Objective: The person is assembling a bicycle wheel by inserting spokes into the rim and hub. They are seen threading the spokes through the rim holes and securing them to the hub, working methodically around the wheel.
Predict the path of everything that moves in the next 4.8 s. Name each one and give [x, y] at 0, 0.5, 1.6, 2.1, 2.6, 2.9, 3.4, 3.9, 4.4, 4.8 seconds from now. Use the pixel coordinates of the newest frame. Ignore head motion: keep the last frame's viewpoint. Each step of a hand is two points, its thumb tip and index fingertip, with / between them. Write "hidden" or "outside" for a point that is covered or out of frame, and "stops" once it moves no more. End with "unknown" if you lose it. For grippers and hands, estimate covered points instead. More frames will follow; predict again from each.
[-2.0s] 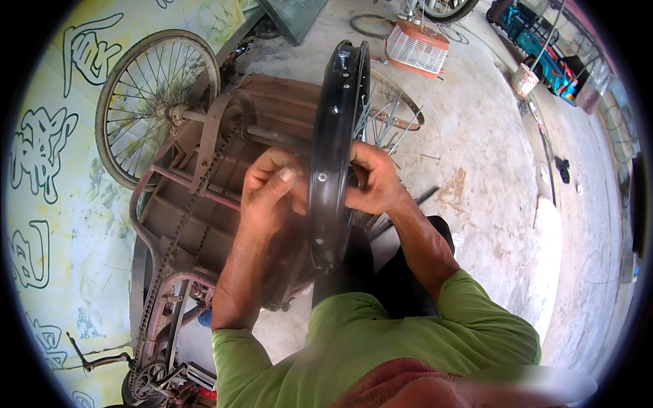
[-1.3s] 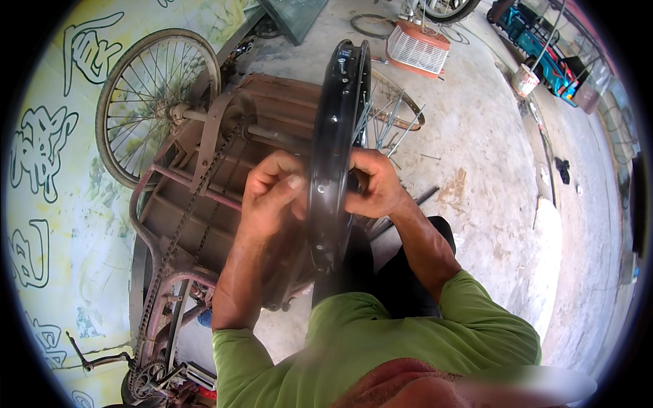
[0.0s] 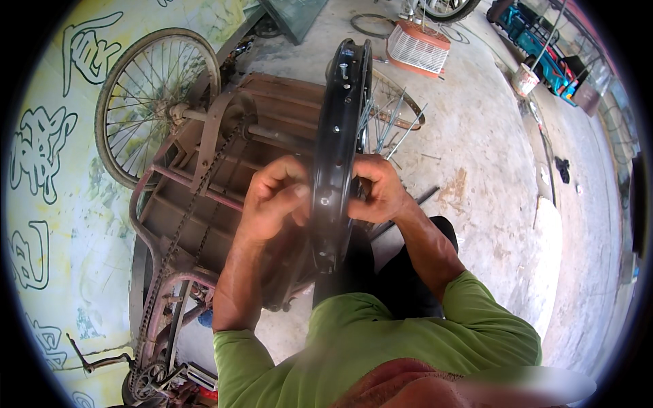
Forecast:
left hand: [304, 186]/[303, 187] [304, 182]/[305, 187] [277, 168]/[287, 171] [300, 181]/[311, 180] [311, 194]/[329, 177] [313, 193]/[329, 175] [301, 192]/[319, 175] [288, 196]/[305, 176] [293, 194]/[308, 179] [300, 191]/[315, 177]
right hand: [339, 203]/[330, 182] [338, 202]/[333, 183] [356, 98]/[352, 92] [357, 104]/[342, 94] [349, 113]/[341, 106] [338, 116]/[335, 108] [331, 129]/[327, 127] [351, 129]/[339, 120] stops

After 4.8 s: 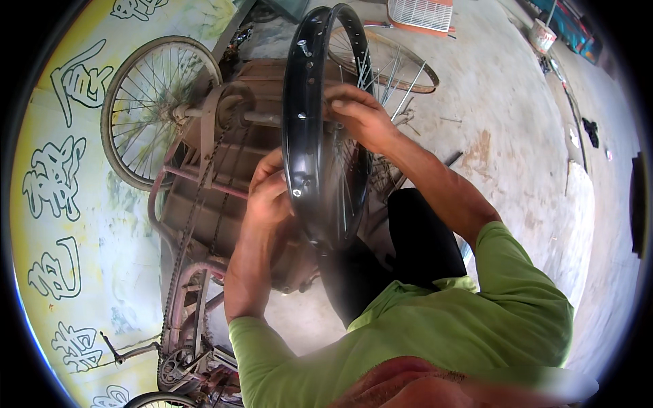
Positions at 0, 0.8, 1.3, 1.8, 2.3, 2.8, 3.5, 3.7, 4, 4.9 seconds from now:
left hand: [284, 174]/[300, 158] [289, 175]/[308, 155] [293, 170]/[309, 154] [290, 175]/[308, 153] [293, 171]/[309, 153] [294, 168]/[311, 152] [293, 173]/[308, 153] [291, 172]/[306, 151] [289, 166]/[303, 143] [286, 159]/[302, 145]
right hand: [337, 104]/[323, 96] [340, 107]/[328, 97] [340, 107]/[329, 96] [340, 106]/[328, 97] [323, 104]/[310, 95] [321, 103]/[311, 102] [321, 102]/[312, 102] [321, 101]/[312, 101] [319, 98]/[312, 101] [337, 98]/[327, 93]

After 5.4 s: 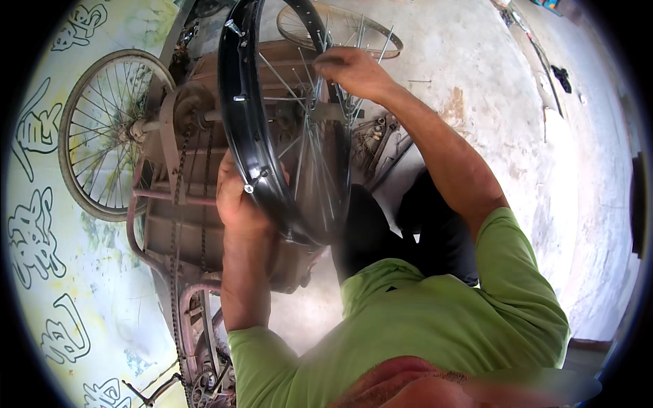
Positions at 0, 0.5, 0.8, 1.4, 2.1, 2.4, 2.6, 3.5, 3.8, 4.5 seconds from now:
left hand: [237, 168]/[261, 156] [229, 167]/[253, 142] [232, 167]/[260, 142] [231, 168]/[259, 135] [232, 170]/[260, 137] [233, 168]/[262, 137] [234, 168]/[263, 141] [244, 160]/[263, 147] [251, 157]/[266, 134] [245, 163]/[263, 137]
right hand: [322, 68]/[322, 66] [340, 89]/[349, 82] [333, 79]/[343, 74] [322, 77]/[328, 65] [335, 77]/[329, 66] [340, 73]/[330, 60] [323, 67]/[323, 56] [327, 77]/[341, 81] [331, 77]/[350, 85] [305, 72]/[317, 70]

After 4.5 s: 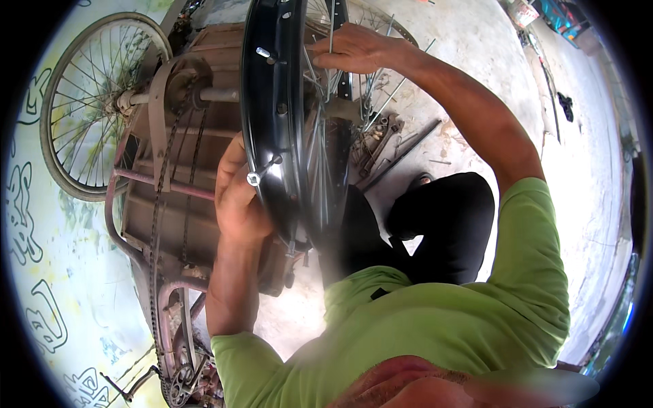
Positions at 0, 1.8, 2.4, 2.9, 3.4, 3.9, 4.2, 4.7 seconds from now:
black bicycle wheel rim with spokes: [296, 114] [352, 98] [348, 97] [356, 103] [347, 105] [356, 103] [305, 101] [291, 95]
left hand: [249, 170]/[271, 137] [312, 173]/[314, 168] [316, 184]/[314, 171] [307, 173]/[310, 168] [304, 153]/[310, 153] [322, 160]/[328, 157] [269, 164]/[279, 145] [247, 116]/[248, 112]
right hand: [319, 61]/[332, 61] [346, 59]/[349, 53] [340, 60]/[352, 55] [348, 62]/[357, 58] [332, 68]/[346, 61] [340, 77]/[335, 75] [333, 87]/[338, 85] [320, 88]/[327, 84]

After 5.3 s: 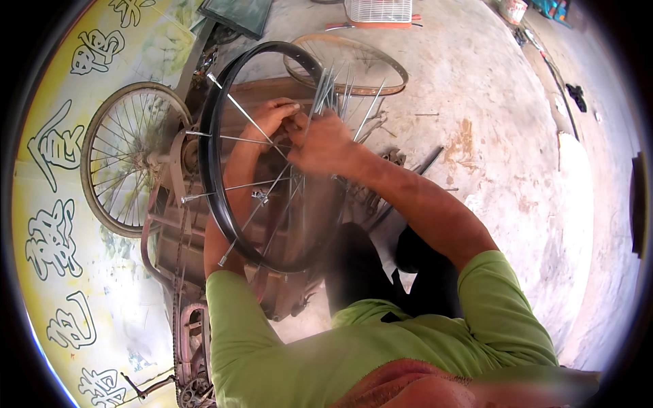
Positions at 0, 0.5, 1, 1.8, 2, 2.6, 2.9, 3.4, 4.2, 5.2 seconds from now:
left hand: [298, 107]/[302, 109] [321, 104]/[317, 107] [317, 93]/[313, 100] [318, 123]/[318, 115] [318, 124]/[314, 117] [317, 114]/[313, 113] [315, 110]/[313, 110] [291, 109]/[289, 112] [285, 108]/[287, 112] [274, 104]/[279, 111]
right hand: [294, 150]/[301, 140] [294, 154]/[301, 142] [291, 156]/[300, 140] [295, 156]/[306, 145] [297, 156]/[308, 146] [298, 157]/[306, 143] [296, 157]/[305, 142] [294, 160]/[302, 144] [291, 95]/[281, 98] [299, 64]/[291, 64]

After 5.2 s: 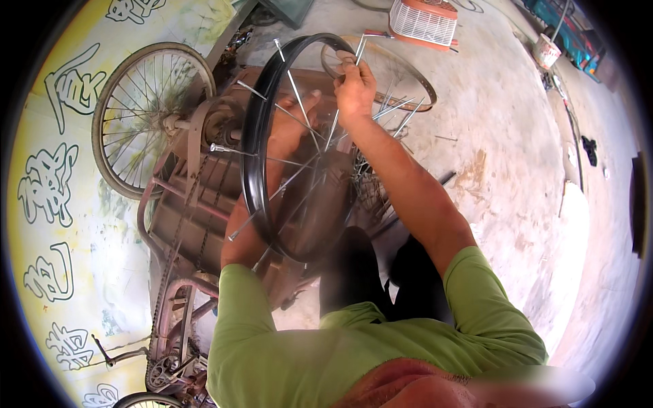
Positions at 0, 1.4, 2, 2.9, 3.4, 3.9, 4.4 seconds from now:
black bicycle wheel rim with spokes: [301, 148] [303, 154] [303, 149] [308, 174] [312, 170] [310, 171] [303, 166]
left hand: [315, 94]/[317, 101] [255, 189]/[278, 172] [225, 177]/[279, 172] [266, 207]/[279, 226] [278, 215]/[296, 220] [282, 216]/[299, 222] [276, 216]/[293, 219]
right hand: [349, 61]/[340, 59] [300, 101]/[309, 99] [305, 85]/[294, 93] [316, 104]/[307, 117] [322, 103]/[311, 112] [315, 103]/[306, 114] [320, 92]/[299, 111]

